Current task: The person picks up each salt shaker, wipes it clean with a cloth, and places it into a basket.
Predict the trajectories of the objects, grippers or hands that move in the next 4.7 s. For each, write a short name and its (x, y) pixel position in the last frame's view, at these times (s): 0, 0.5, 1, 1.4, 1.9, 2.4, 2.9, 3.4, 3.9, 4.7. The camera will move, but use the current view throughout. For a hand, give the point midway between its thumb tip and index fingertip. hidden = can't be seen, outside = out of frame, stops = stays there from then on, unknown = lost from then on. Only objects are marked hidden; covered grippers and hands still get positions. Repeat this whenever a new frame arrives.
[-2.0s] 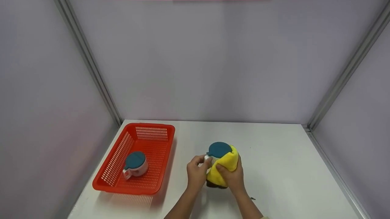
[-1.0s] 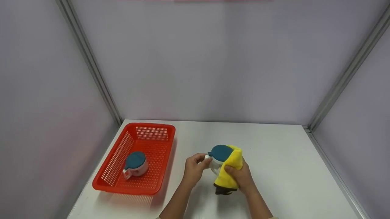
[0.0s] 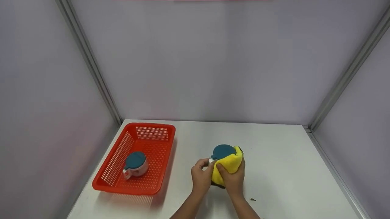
glass salt shaker with teal lid: (224, 155) (221, 155) (220, 158) (220, 160) (220, 161) (220, 160) (219, 159) (219, 160) (219, 162) (220, 164)
left hand: (214, 161) (211, 158) (210, 157) (209, 158) (209, 158) (209, 156) (208, 154) (207, 156) (209, 161) (209, 161)

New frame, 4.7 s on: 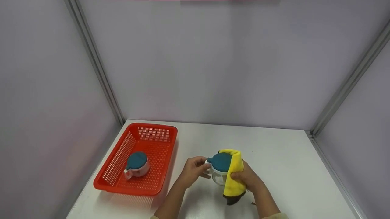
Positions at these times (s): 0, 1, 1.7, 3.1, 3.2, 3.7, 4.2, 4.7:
glass salt shaker with teal lid: (221, 167) (220, 159) (220, 158) (223, 162) (222, 163) (221, 164) (220, 156) (221, 156)
yellow cloth with dark trim: (234, 174) (226, 169) (228, 169) (234, 177) (235, 177) (234, 177) (226, 170) (226, 167)
left hand: (211, 164) (210, 161) (210, 160) (211, 156) (211, 156) (210, 156) (207, 153) (210, 156)
right hand: (228, 168) (224, 160) (227, 161) unknown

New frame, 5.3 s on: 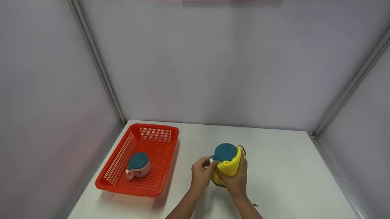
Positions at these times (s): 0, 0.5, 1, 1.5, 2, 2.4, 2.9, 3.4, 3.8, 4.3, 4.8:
yellow cloth with dark trim: (229, 167) (227, 167) (226, 169) (227, 174) (229, 174) (229, 175) (228, 175) (231, 173) (236, 174) (233, 173) (228, 178)
right hand: (227, 160) (226, 162) (226, 160) (231, 160) (234, 159) (234, 161) (234, 162) (239, 161) (245, 161) (243, 159) (235, 160)

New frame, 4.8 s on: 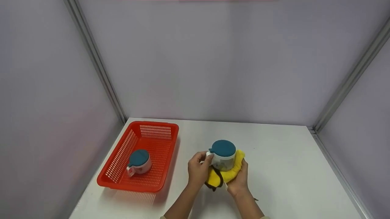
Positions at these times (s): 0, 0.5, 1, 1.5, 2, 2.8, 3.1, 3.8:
glass salt shaker with teal lid: (224, 155) (226, 156) (224, 154) (224, 155) (223, 155) (226, 158) stops
yellow cloth with dark trim: (228, 173) (228, 174) (233, 170) (232, 172) (233, 173) (234, 174) (237, 176) (237, 176)

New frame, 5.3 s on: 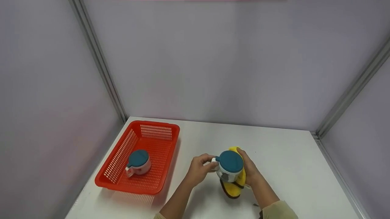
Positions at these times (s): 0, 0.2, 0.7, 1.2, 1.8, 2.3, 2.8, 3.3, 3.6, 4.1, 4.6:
glass salt shaker with teal lid: (230, 166) (229, 165) (230, 166) (231, 172) (229, 170) (226, 164) (222, 157) (225, 159) (226, 159) (225, 159) (224, 157)
yellow cloth with dark trim: (238, 180) (238, 178) (244, 155) (233, 151) (229, 151) (238, 165) (236, 163) (239, 164) (241, 163) (240, 163) (236, 164)
left hand: (218, 161) (217, 162) (217, 163) (219, 166) (217, 164) (213, 159) (209, 155) (212, 158) stops
right hand: (234, 152) (237, 151) (246, 140) (230, 146) (228, 149) (236, 147) (239, 148) (242, 151) (243, 153) (243, 156) (238, 158)

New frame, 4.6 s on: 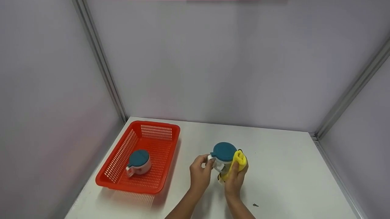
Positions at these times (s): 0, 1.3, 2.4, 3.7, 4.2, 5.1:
glass salt shaker with teal lid: (224, 157) (219, 151) (220, 153) (215, 152) (218, 155) (223, 157)
yellow cloth with dark trim: (236, 164) (219, 170) (221, 168) (225, 169) (227, 172) (230, 174)
left hand: (212, 158) (208, 154) (209, 156) (204, 156) (206, 157) (212, 158)
right hand: (239, 158) (215, 168) (212, 166) (221, 167) (232, 159) (236, 159)

